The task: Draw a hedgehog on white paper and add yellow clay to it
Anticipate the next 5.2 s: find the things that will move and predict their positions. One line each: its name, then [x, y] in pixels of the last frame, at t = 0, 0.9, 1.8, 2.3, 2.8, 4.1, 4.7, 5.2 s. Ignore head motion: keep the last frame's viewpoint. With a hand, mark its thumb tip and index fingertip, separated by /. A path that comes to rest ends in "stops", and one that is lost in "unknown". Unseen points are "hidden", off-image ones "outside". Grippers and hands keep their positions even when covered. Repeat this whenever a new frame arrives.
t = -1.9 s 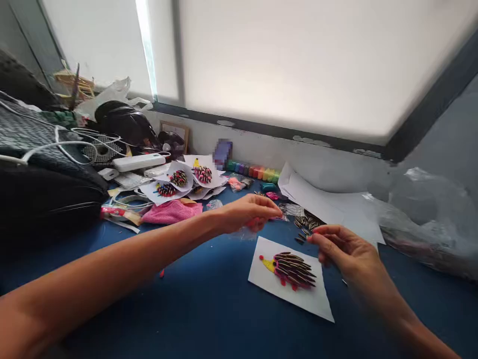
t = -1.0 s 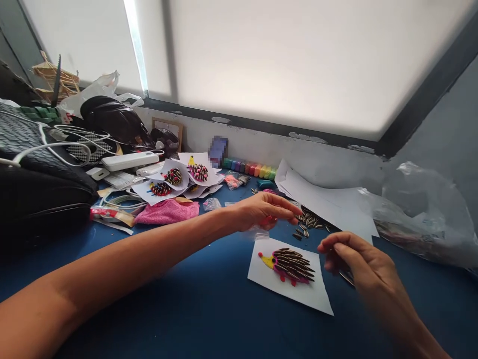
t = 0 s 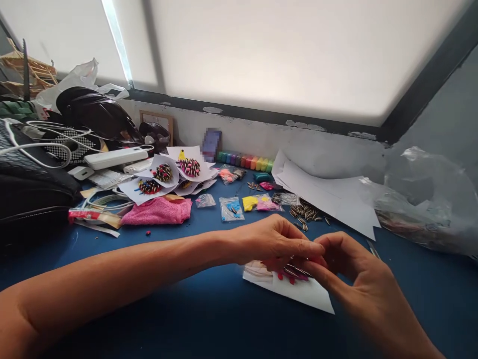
small clear plastic bag of red clay: [265, 266] [264, 253] [258, 261] [257, 261] [257, 266] [239, 214] [238, 219] [238, 223]
left hand: [334, 248]/[317, 273] [326, 222]/[302, 254] [335, 252]/[303, 259] [330, 261]/[309, 260] [317, 264]/[305, 266] [259, 200]/[269, 196] [269, 198]/[266, 204] [270, 210]/[270, 210]
right hand: [301, 256]/[309, 255] [325, 241]/[324, 244] [308, 254]/[310, 251] [311, 255]/[307, 251] [312, 261]/[308, 270] [311, 243]/[317, 246] [313, 242]/[319, 258] [309, 246]/[312, 248]

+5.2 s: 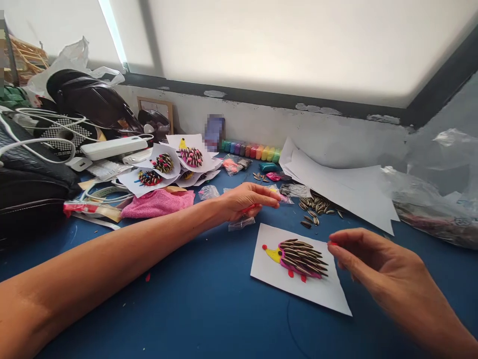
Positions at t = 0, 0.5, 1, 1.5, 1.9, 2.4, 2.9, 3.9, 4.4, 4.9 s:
small clear plastic bag of red clay: [245, 217] [244, 217] [244, 218] [244, 218] [244, 218] [248, 219] [251, 232] [255, 235] hidden hidden
tiny red clay ball: [333, 244] [324, 245] [316, 246] [314, 253] [314, 253] [314, 253] [314, 253] [314, 253] [314, 253] hidden
left hand: [280, 203]/[280, 203] [284, 203]/[277, 202] [279, 202]/[279, 203] [279, 202]/[278, 202] [280, 202]/[279, 204] [302, 202]/[285, 208] [324, 216]/[302, 235] [326, 221]/[312, 231] [302, 243]/[304, 243] [300, 241]/[297, 237]
right hand: [327, 245]/[329, 245] [323, 245]/[326, 256] [318, 247]/[318, 251] [317, 248]/[313, 247] [321, 244]/[317, 251] [328, 242]/[323, 238] [306, 225]/[308, 211] [314, 226]/[321, 214] [324, 224]/[323, 220] [307, 240]/[298, 237]

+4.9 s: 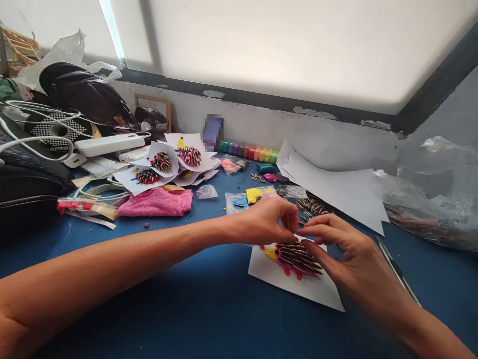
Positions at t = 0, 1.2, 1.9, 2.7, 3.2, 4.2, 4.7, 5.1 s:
small clear plastic bag of red clay: hidden hidden hidden [253, 244] hidden hidden hidden [269, 234]
left hand: [296, 240]/[293, 236] [293, 238]/[297, 246] [287, 238]/[294, 246] [324, 238]/[318, 251] unknown
right hand: [303, 239]/[294, 236] [302, 239]/[295, 243] [300, 239]/[295, 242] [308, 227]/[305, 220] [305, 231]/[302, 216] [320, 223]/[317, 215] [320, 225]/[315, 219] [305, 236]/[303, 251]

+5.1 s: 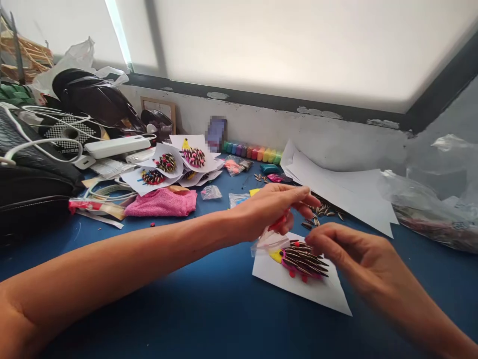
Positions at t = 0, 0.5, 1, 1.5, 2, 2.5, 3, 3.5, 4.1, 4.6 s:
small clear plastic bag of red clay: [273, 235] [291, 245] [320, 228] [309, 223] [337, 206] [331, 206] [321, 216] [316, 214] [323, 214] [330, 224]
left hand: [313, 190]/[322, 208] [329, 179]/[334, 199] [326, 211]/[326, 211] [328, 216]/[313, 207] [357, 210]/[341, 202] [350, 208]/[336, 205] [352, 207]/[328, 212] [339, 200]/[316, 207] [333, 196]/[312, 198] [338, 211]/[314, 209]
right hand: [311, 238]/[309, 252] [295, 246]/[293, 272] [338, 218]/[336, 239] [326, 229]/[317, 236] [353, 215]/[347, 221] [349, 217]/[328, 210] [341, 219]/[321, 213] [334, 222]/[317, 213] [341, 219]/[322, 207] [350, 214]/[317, 219]

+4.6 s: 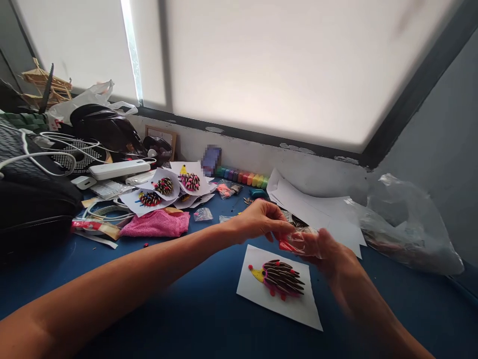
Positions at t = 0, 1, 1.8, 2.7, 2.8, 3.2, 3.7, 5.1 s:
small clear plastic bag of red clay: [297, 242] [294, 244] [296, 241] [292, 240] [294, 240] [302, 232] [302, 232] [307, 237]
left hand: [302, 231]/[286, 230] [297, 233]/[290, 237] [305, 231]/[289, 229] [310, 224]/[288, 224] [308, 220]/[289, 221] [301, 227]/[293, 243] [303, 226]/[290, 247] [303, 224]/[289, 247]
right hand: [309, 233]/[289, 239] [288, 246]/[284, 245] [291, 243]/[286, 232] [284, 251]/[279, 248] [286, 249]/[283, 247] [295, 241]/[291, 229] [294, 241]/[290, 231] [296, 240]/[296, 235]

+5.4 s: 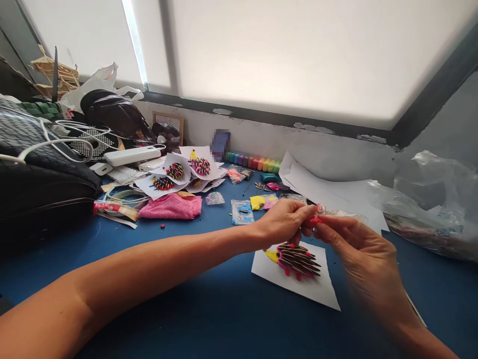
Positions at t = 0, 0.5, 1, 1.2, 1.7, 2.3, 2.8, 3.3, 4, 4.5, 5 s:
small clear plastic bag of red clay: [328, 217] [333, 219] [331, 214] [327, 218] [318, 217] [318, 224] [321, 220] [320, 212] [318, 211] [313, 204] [290, 191]
left hand: [320, 206]/[313, 228] [326, 214]/[313, 229] [322, 208]/[315, 220] [326, 210]/[312, 222] [317, 209]/[304, 210] [318, 214]/[314, 215] [323, 207]/[315, 212] [331, 206]/[314, 209] [320, 209]/[310, 218] [312, 198]/[307, 208] [290, 190]/[287, 188]
right hand: [317, 224]/[317, 219] [316, 224]/[320, 224] [322, 222]/[321, 218] [316, 224]/[315, 220] [310, 226]/[306, 217] [300, 232]/[294, 226] [312, 226]/[315, 232] [320, 220]/[321, 216] [333, 218]/[324, 216] [333, 215]/[331, 212] [339, 215]/[337, 217]

